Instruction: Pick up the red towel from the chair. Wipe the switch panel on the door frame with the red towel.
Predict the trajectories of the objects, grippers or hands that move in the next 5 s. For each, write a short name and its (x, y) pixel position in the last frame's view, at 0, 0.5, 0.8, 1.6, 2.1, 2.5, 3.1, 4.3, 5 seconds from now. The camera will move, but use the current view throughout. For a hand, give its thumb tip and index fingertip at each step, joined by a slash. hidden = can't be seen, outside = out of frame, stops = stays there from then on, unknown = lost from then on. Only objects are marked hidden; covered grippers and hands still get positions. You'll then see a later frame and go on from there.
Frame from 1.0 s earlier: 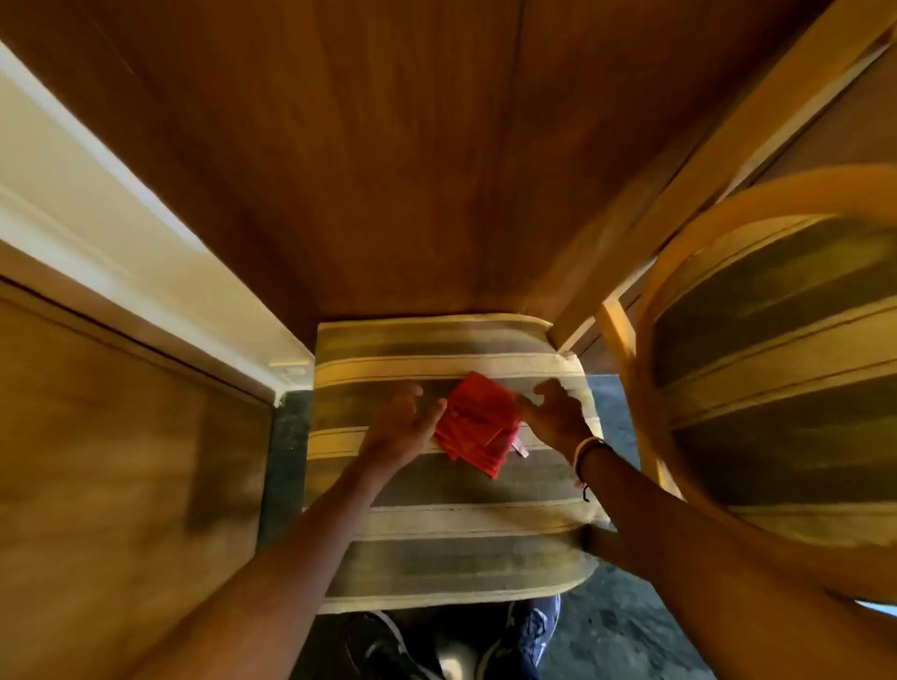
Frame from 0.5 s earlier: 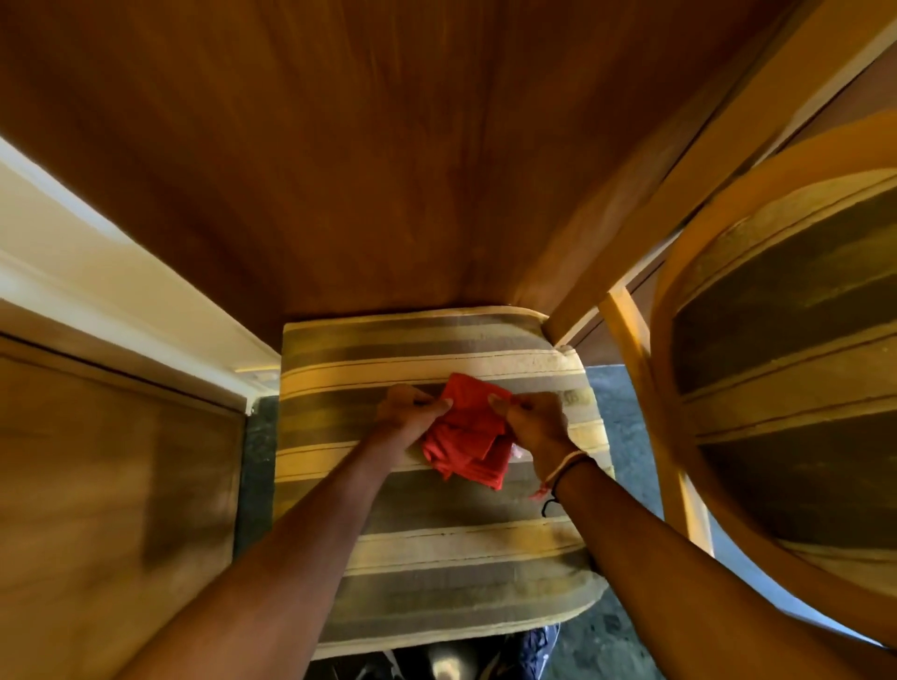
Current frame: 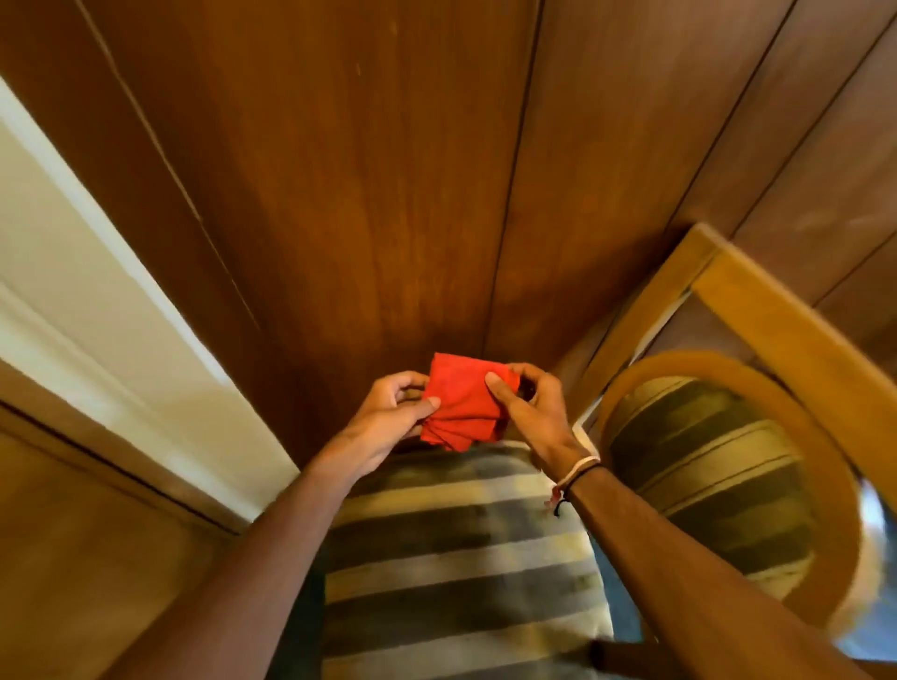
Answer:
folded red towel: (467, 400) outside hidden hidden hidden hidden hidden hidden hidden
left hand: (439, 404)/(440, 391) outside unknown
right hand: (489, 379)/(495, 380) outside unknown

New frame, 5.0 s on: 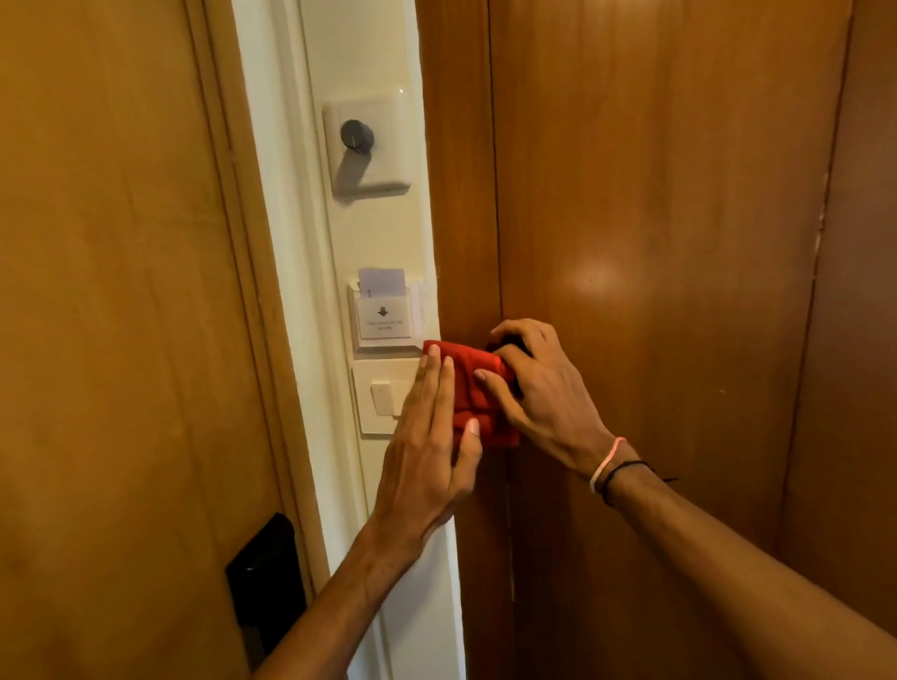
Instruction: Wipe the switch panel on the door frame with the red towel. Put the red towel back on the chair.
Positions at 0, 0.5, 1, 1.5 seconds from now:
folded red towel: (468, 393) (612, 459) outside outside
left hand: (474, 415)/(446, 355) (588, 455)/(592, 446) outside outside
right hand: (481, 368)/(494, 357) (631, 419)/(638, 426) outside outside

